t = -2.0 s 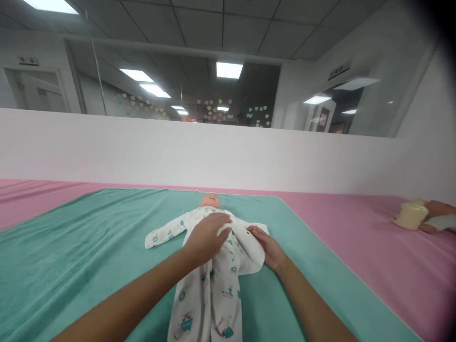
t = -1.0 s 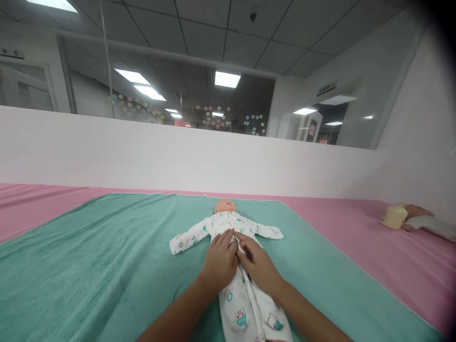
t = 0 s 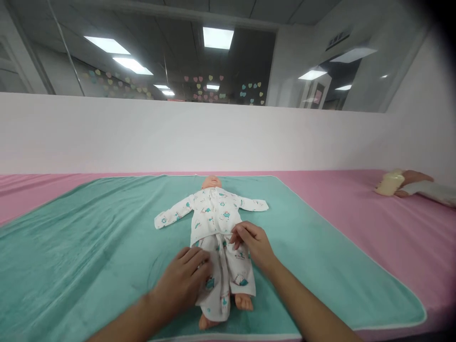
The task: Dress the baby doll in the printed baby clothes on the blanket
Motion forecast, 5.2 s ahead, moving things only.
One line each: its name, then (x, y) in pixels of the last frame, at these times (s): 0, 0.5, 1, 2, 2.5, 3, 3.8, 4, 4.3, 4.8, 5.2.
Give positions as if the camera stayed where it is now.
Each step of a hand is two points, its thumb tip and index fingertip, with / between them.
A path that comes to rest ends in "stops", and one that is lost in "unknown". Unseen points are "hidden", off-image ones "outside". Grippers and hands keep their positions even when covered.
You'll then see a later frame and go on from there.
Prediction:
white printed baby pants: (224, 269) (223, 264) (218, 256) (219, 269) (217, 259) (220, 260) (223, 267) stops
left hand: (202, 274)/(209, 275) (209, 304)/(223, 292) (213, 273)/(210, 282) outside/(212, 320) (253, 314)/(247, 297) (247, 307)/(255, 312) (236, 271)/(240, 272) (210, 227)/(213, 230) (204, 197)/(204, 195) (208, 191)/(208, 193) (206, 189)/(205, 194)
right hand: (240, 226)/(233, 235) (220, 264)/(233, 273) (218, 302)/(230, 282) (245, 233)/(250, 251) (242, 240)/(254, 260) (250, 253)/(258, 265) (245, 226)/(243, 218) (233, 239)/(225, 234) (228, 214)/(223, 213) unknown

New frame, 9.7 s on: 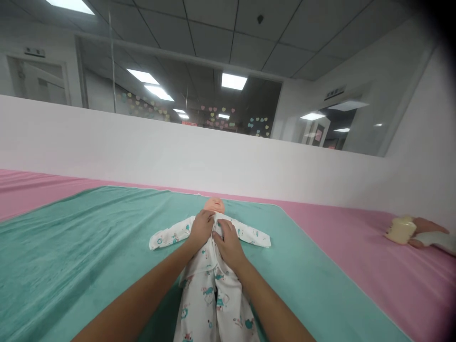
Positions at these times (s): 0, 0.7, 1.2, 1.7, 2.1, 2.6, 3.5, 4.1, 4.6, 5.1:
left hand: (212, 218)/(217, 216) (216, 226)/(217, 226) (217, 221)/(216, 226) (219, 221)/(217, 226) (218, 222)/(217, 227) (219, 224)/(220, 227) stops
right hand: (217, 233)/(217, 221) (220, 230)/(218, 231) (224, 226)/(223, 228) (222, 227)/(220, 227) (221, 228)/(219, 227) (223, 227)/(221, 227) (223, 229)/(223, 225) (221, 230)/(225, 227) (220, 233)/(221, 225) (219, 235)/(217, 224)

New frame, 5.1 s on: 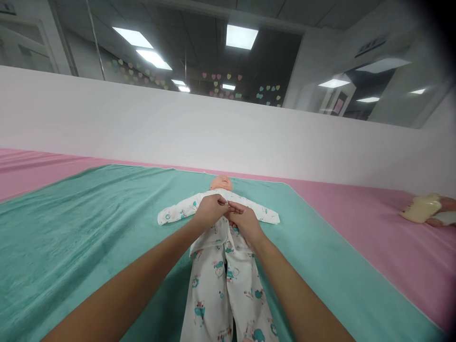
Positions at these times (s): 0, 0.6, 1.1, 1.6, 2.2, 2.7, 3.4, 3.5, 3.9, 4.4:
left hand: (226, 205)/(226, 207) (224, 207)/(223, 203) (221, 203)/(221, 199) (222, 203)/(221, 201) (218, 203)/(222, 201) (219, 211)/(223, 213) (222, 223)/(223, 222) (222, 221)/(221, 222) (229, 219)/(230, 221) (229, 216)/(227, 217)
right hand: (226, 214)/(224, 202) (230, 215)/(225, 203) (232, 211)/(227, 202) (234, 214)/(226, 203) (235, 213)/(226, 209) (224, 227)/(232, 228) (229, 220)/(229, 226) (229, 220)/(229, 226) (232, 215)/(232, 221) (232, 214)/(231, 222)

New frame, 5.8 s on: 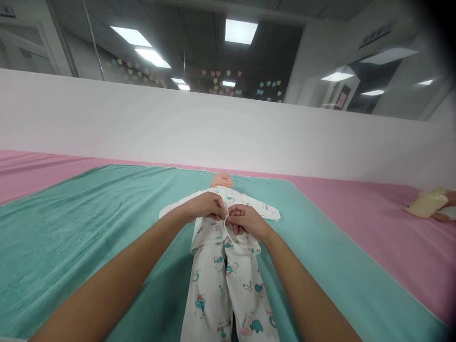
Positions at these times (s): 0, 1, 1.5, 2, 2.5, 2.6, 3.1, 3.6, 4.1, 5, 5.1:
right hand: (229, 219)/(226, 216) (228, 212)/(229, 219) (228, 211)/(230, 216) (230, 211)/(232, 215) (231, 217)/(229, 213) (230, 217)/(229, 213) (229, 220)/(228, 214) (232, 222)/(228, 215) (232, 223)/(228, 216) (231, 213)/(232, 217) (236, 209)/(236, 214)

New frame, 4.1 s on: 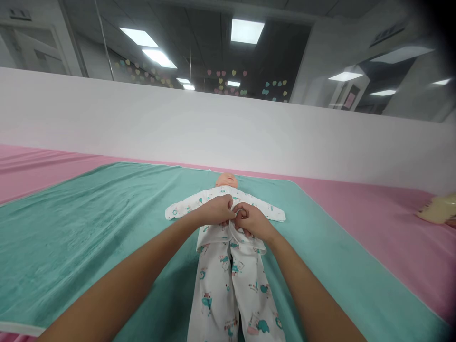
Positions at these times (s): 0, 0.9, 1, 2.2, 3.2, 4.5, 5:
left hand: (231, 216)/(228, 210) (228, 217)/(233, 217) (227, 215)/(232, 218) (213, 234)/(230, 221) (212, 234)/(230, 220) (216, 236)/(231, 216) (218, 237)/(230, 214)
right hand: (238, 222)/(234, 216) (237, 213)/(237, 217) (242, 209)/(242, 214) (244, 221)/(231, 213) (243, 220)/(231, 213) (239, 219)/(232, 207) (237, 213)/(228, 207)

